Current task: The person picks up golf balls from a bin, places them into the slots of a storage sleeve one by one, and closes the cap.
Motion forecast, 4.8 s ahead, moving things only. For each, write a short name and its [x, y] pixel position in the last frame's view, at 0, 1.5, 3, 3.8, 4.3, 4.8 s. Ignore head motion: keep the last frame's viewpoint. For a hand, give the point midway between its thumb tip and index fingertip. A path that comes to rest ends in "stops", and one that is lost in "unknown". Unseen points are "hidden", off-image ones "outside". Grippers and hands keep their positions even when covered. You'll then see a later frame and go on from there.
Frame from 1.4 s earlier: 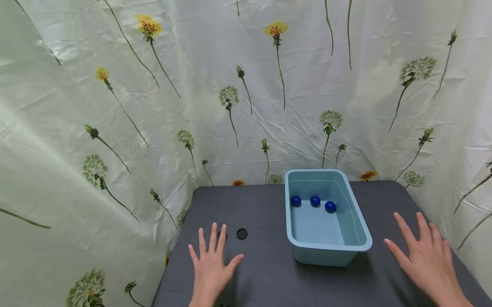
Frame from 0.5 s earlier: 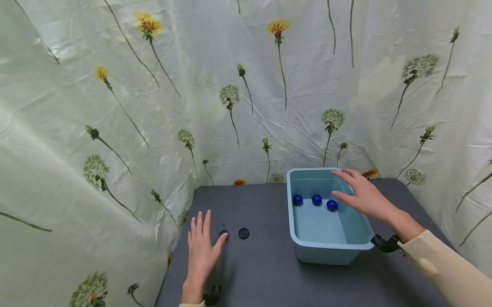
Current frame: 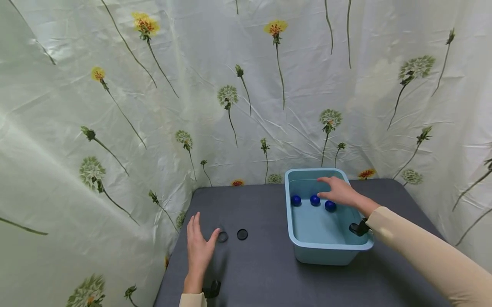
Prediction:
blue golf ball: [331, 206] [325, 215] [315, 205] [307, 209] [296, 216] [290, 226]
clear plastic storage sleeve: [218, 230] [222, 234] [234, 233] [243, 232] [255, 234] [264, 236]
left hand: [206, 222] [224, 230] [239, 228] [251, 230] [262, 232] [269, 236]
right hand: [316, 188] [324, 215] [309, 208] [302, 210] [291, 218] [284, 227]

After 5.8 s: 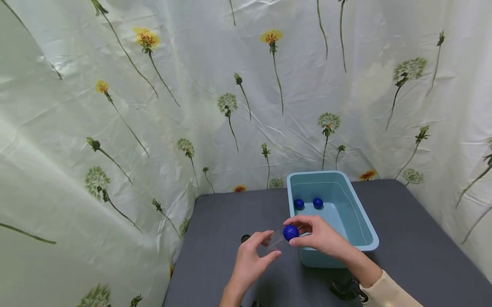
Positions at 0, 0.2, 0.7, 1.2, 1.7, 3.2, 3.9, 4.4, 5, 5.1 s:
blue golf ball: [291, 233] [288, 235] [287, 236] [288, 237] [265, 256] [261, 256] [259, 257] stops
blue golf ball: [317, 203] [317, 203] [317, 203] [317, 203] [317, 203] hidden [318, 204] [319, 208] [311, 217] [311, 217]
right hand: [285, 234] [282, 237] [282, 239] [283, 239] [286, 236] [306, 204] [315, 202] [319, 207] [309, 219] [309, 219]

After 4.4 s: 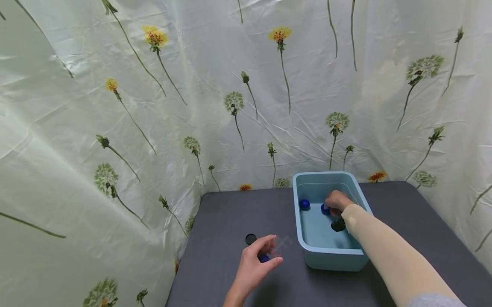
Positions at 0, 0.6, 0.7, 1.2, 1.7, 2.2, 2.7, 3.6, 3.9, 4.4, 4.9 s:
blue golf ball: [325, 209] [317, 218] [317, 219] [318, 217] [319, 208] [319, 210] [314, 215] [298, 235] [297, 238] [283, 250] [274, 256]
right hand: [326, 208] [315, 220] [315, 220] [316, 221] [316, 213] [314, 215] [308, 219] [293, 237] [292, 240] [289, 241] [295, 225]

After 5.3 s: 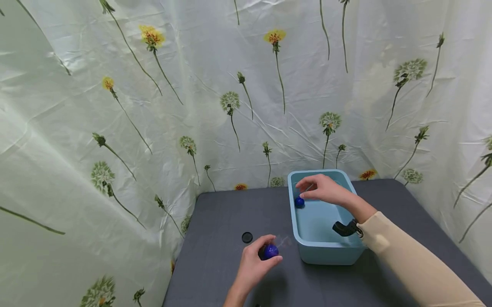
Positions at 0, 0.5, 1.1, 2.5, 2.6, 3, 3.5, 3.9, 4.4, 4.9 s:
blue golf ball: [299, 202] [299, 202] [299, 202] [303, 221] [304, 221] [310, 221] [312, 217] [312, 209] [301, 217] [292, 229]
right hand: [297, 194] [298, 191] [301, 202] [301, 223] [303, 224] [309, 226] [309, 222] [306, 214] [294, 222] [285, 235]

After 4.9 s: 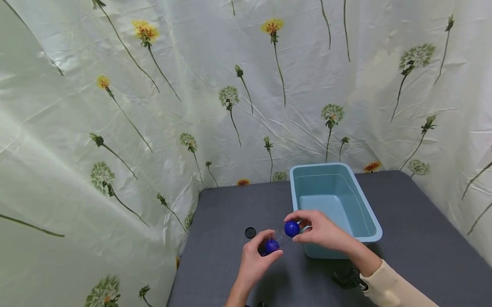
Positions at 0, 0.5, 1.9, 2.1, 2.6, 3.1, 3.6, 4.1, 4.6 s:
blue golf ball: hidden hidden [234, 268] [225, 274] [211, 290] [214, 290] [227, 280] [235, 273] [243, 268]
blue golf ball: [271, 246] [272, 249] [240, 259] [231, 265] [216, 280] [219, 280] [231, 271] [240, 264] [247, 260]
blue golf ball: [291, 229] [289, 233] [247, 250] [239, 255] [222, 270] [226, 270] [238, 261] [246, 255] [254, 251]
clear plastic storage sleeve: [275, 243] [276, 244] [242, 256] [234, 262] [218, 276] [222, 277] [233, 268] [241, 262] [249, 258]
round black cap: [250, 232] [250, 232] [250, 232] [250, 232] [248, 232] [251, 243] [254, 251] [260, 254] [271, 250]
left hand: [278, 243] [278, 245] [245, 256] [236, 262] [220, 276] [223, 277] [235, 266] [243, 260] [251, 256]
right hand: [287, 232] [285, 236] [257, 249] [252, 245] [247, 234] [249, 246] [249, 256] [251, 259] [262, 254]

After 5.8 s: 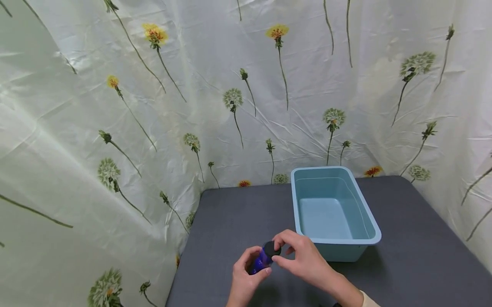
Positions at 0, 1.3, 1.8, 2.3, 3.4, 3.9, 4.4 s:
blue golf ball: [258, 264] [266, 270] [264, 272] [268, 271] hidden hidden hidden
blue golf ball: [264, 257] [275, 265] [273, 267] [276, 264] hidden hidden hidden
clear plastic storage sleeve: [261, 260] [271, 267] [268, 269] [271, 267] [238, 234] [221, 231] [215, 242]
round black cap: [271, 248] [282, 259] [281, 261] [282, 259] [233, 224] [216, 222] [210, 233]
left hand: [265, 260] [274, 270] [272, 271] [275, 268] [237, 231] [217, 228] [210, 239]
right hand: [272, 256] [276, 265] [275, 267] [277, 264] [327, 219] [352, 210] [356, 214]

